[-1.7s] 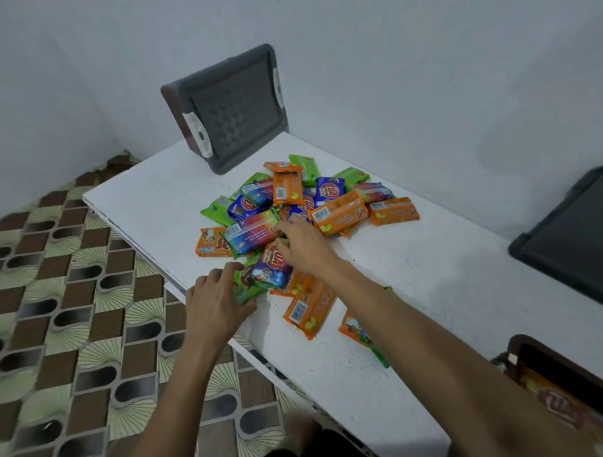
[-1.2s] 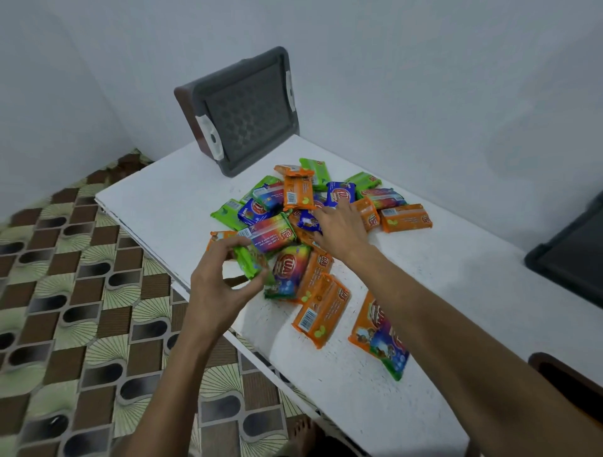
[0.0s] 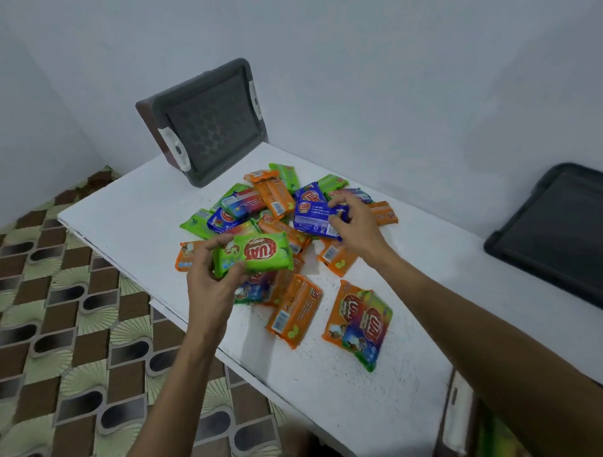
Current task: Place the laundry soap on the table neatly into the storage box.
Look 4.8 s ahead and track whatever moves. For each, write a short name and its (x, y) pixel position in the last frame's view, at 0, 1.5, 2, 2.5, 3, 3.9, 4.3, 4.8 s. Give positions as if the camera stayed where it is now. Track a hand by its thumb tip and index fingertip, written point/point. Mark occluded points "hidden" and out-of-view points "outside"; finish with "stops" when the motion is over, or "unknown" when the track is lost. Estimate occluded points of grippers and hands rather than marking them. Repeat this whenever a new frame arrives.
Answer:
green soap packet: (253, 254) (574, 344) (598, 365) (587, 360) (584, 358) outside outside outside
blue soap packet: (318, 219) outside outside outside outside outside stops
left hand: (244, 262)/(235, 239) (545, 350)/(551, 313) (574, 353)/(581, 332) (560, 347)/(569, 328) (559, 345)/(566, 326) (586, 366)/(593, 340) outside (565, 366)/(572, 355)
right hand: (328, 214)/(329, 204) outside outside outside outside outside outside outside

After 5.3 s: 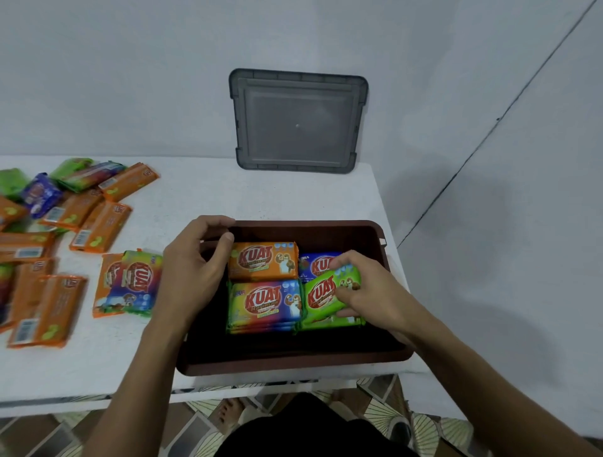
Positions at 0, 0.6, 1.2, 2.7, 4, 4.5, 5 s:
green soap packet: (330, 294) (324, 307) (320, 306) hidden hidden hidden hidden
blue soap packet: (41, 194) (41, 194) (41, 194) (9, 190) (58, 164) (58, 170) (65, 173)
green soap packet: (11, 182) (11, 182) (11, 182) (11, 182) (8, 180) (17, 175) (0, 165)
left hand: (227, 232)/(233, 222) (230, 243)/(231, 229) (231, 247)/(233, 232) outside outside (21, 176)/(14, 177) outside
right hand: (332, 290)/(327, 270) (327, 305)/(333, 275) (321, 314)/(334, 276) (20, 189)/(45, 181) (68, 151)/(70, 140) (71, 157)/(65, 153) (75, 159)/(72, 158)

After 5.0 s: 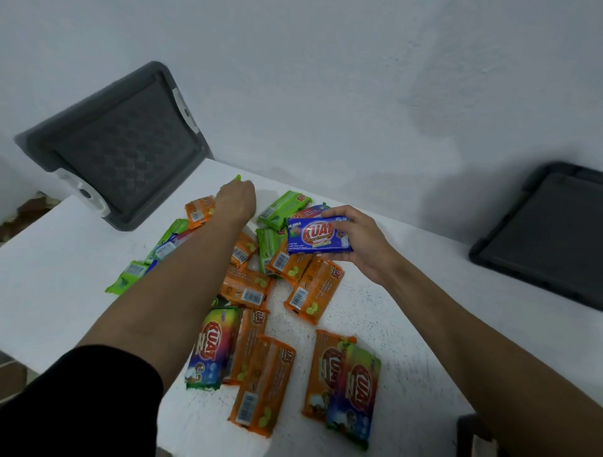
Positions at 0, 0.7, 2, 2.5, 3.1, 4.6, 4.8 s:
blue soap packet: (319, 235) (354, 250) outside outside outside outside outside
green soap packet: (236, 181) (272, 216) (528, 387) (544, 409) (554, 415) outside outside
left hand: (237, 195)/(239, 193) (278, 223)/(269, 188) (579, 408)/(585, 381) outside outside outside/(593, 451) outside/(587, 447)
right hand: (328, 218)/(323, 215) (366, 234)/(363, 219) outside outside outside outside outside

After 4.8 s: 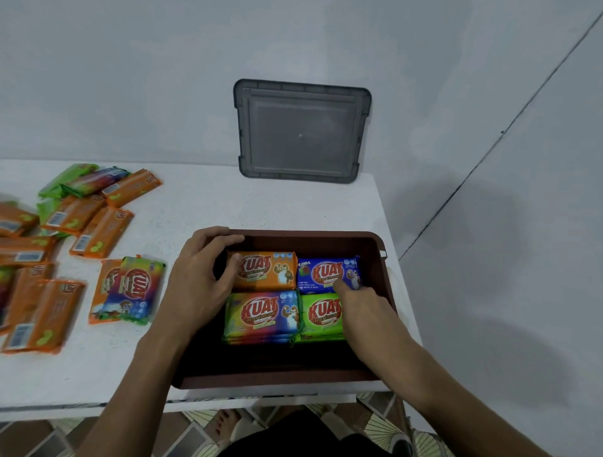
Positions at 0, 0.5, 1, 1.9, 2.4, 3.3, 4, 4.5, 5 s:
green soap packet: (323, 315) (311, 319) (309, 319) hidden hidden hidden hidden hidden hidden
green soap packet: (67, 179) (67, 179) (67, 179) (67, 179) (67, 179) (61, 176) (64, 182) (55, 164) (63, 161)
left hand: (237, 255)/(239, 236) (235, 256)/(238, 237) (237, 254)/(241, 239) (57, 276)/(63, 263) outside outside outside outside outside
right hand: (332, 321)/(333, 282) (298, 318)/(297, 293) (293, 320)/(291, 292) (122, 226)/(123, 221) outside/(1, 237) (42, 191)/(34, 184) (37, 197)/(52, 178) (49, 162)/(36, 149) (50, 146)/(43, 144)

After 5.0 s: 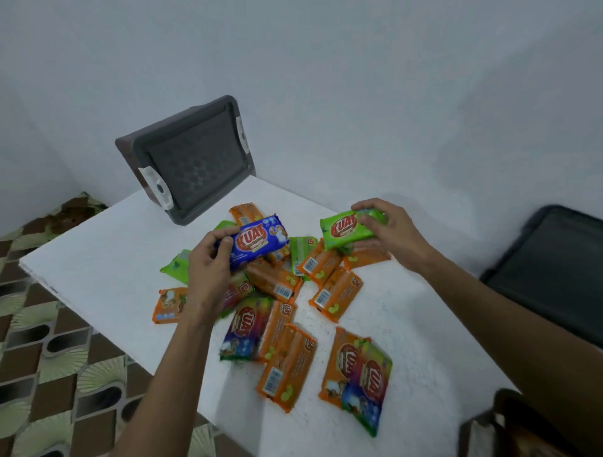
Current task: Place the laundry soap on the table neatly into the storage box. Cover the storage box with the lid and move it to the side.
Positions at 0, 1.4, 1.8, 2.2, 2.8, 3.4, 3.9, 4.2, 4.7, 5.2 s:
blue soap packet: (254, 240) outside outside outside outside outside outside outside stops
green soap packet: (352, 227) outside outside outside outside stops
left hand: (229, 235)/(238, 230) outside/(592, 391) outside outside outside outside outside/(593, 445) outside/(602, 442) (570, 324)/(563, 310) (536, 267)/(507, 261)
right hand: (360, 218)/(353, 214) outside outside outside outside outside outside outside outside outside

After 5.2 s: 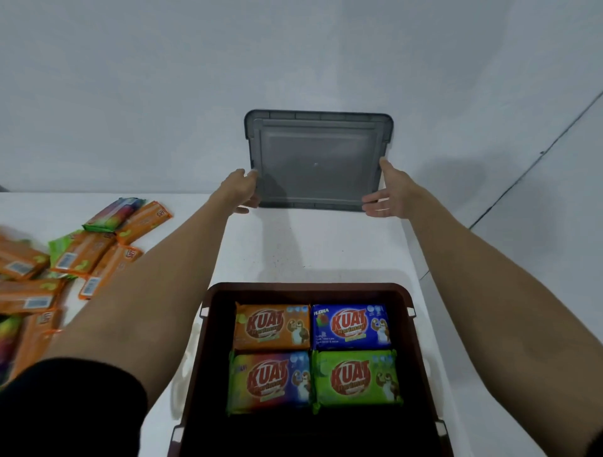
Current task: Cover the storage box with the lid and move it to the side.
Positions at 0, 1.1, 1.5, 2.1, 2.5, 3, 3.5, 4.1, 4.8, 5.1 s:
gray plastic lid: (318, 161) (317, 272) (311, 329) (309, 388) (308, 385) (305, 396) (305, 399) (317, 270) (327, 181) (327, 181)
brown storage box: (309, 375) (309, 375) (309, 375) (309, 375) (309, 375) (309, 375) (308, 401) (319, 319) (325, 234) (325, 235)
left hand: (254, 170)/(248, 174) (225, 249)/(226, 238) (214, 299)/(205, 277) (213, 352)/(191, 311) (202, 354)/(190, 326) (226, 368)/(200, 323) outside/(256, 363) (300, 331)/(279, 248) (318, 222)/(295, 175) (318, 223)/(295, 176)
right hand: (380, 157)/(377, 175) (401, 269)/(400, 250) (406, 306)/(402, 283) (411, 359)/(413, 333) (411, 363)/(413, 344) (403, 368)/(405, 349) outside/(350, 375) (345, 331)/(350, 264) (350, 223)/(354, 188) (348, 223)/(353, 186)

